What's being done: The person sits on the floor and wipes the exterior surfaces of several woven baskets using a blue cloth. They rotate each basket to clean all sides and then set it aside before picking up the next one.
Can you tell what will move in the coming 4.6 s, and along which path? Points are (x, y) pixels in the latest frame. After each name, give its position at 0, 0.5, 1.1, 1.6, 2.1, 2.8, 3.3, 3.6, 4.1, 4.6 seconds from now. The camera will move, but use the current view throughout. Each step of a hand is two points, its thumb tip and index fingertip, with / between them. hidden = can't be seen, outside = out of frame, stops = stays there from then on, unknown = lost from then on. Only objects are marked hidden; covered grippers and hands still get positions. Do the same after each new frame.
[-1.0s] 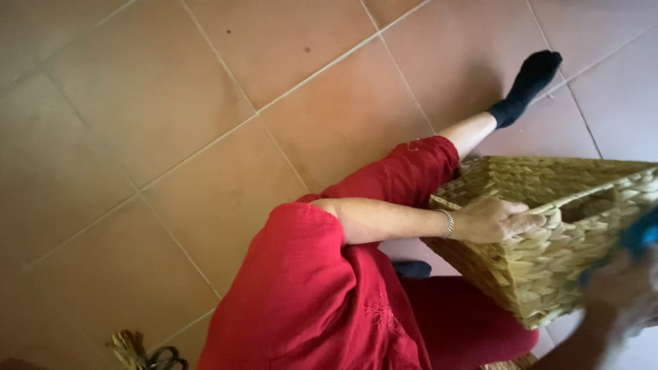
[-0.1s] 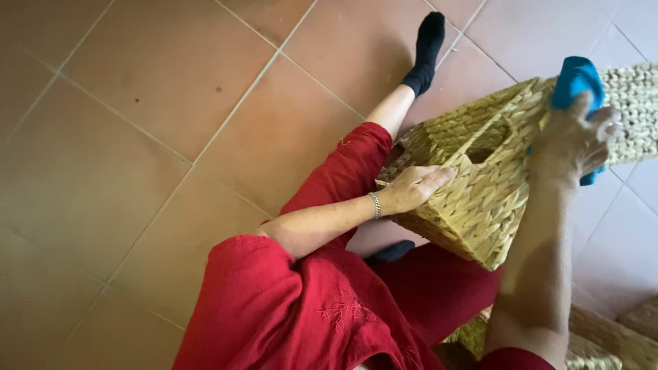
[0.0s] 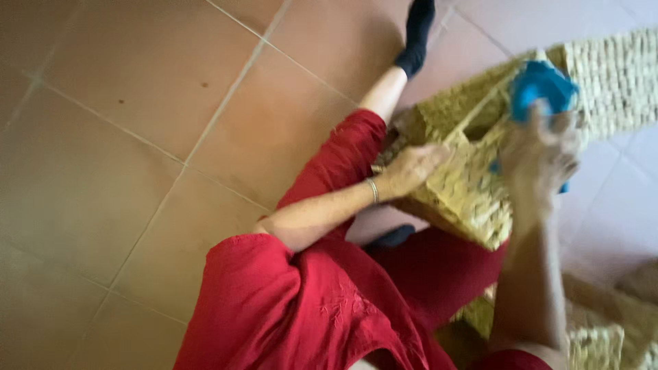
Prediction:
left hand: (443, 155)/(447, 156) (425, 158)/(422, 172) (423, 165)/(426, 169) (396, 167)/(398, 171) (354, 187)/(365, 190) (423, 145)/(427, 155) (359, 147)/(373, 152) (339, 173)/(340, 177) (349, 168)/(343, 179) (353, 165)/(344, 178)
right hand: (516, 129)/(537, 107) (487, 197)/(494, 178) (510, 175)/(529, 159) (437, 281)/(453, 263) (509, 241)/(522, 227) (516, 227)/(516, 209) (470, 208)/(483, 193) (400, 219)/(423, 201) (436, 180)/(430, 158) (440, 182)/(441, 160)

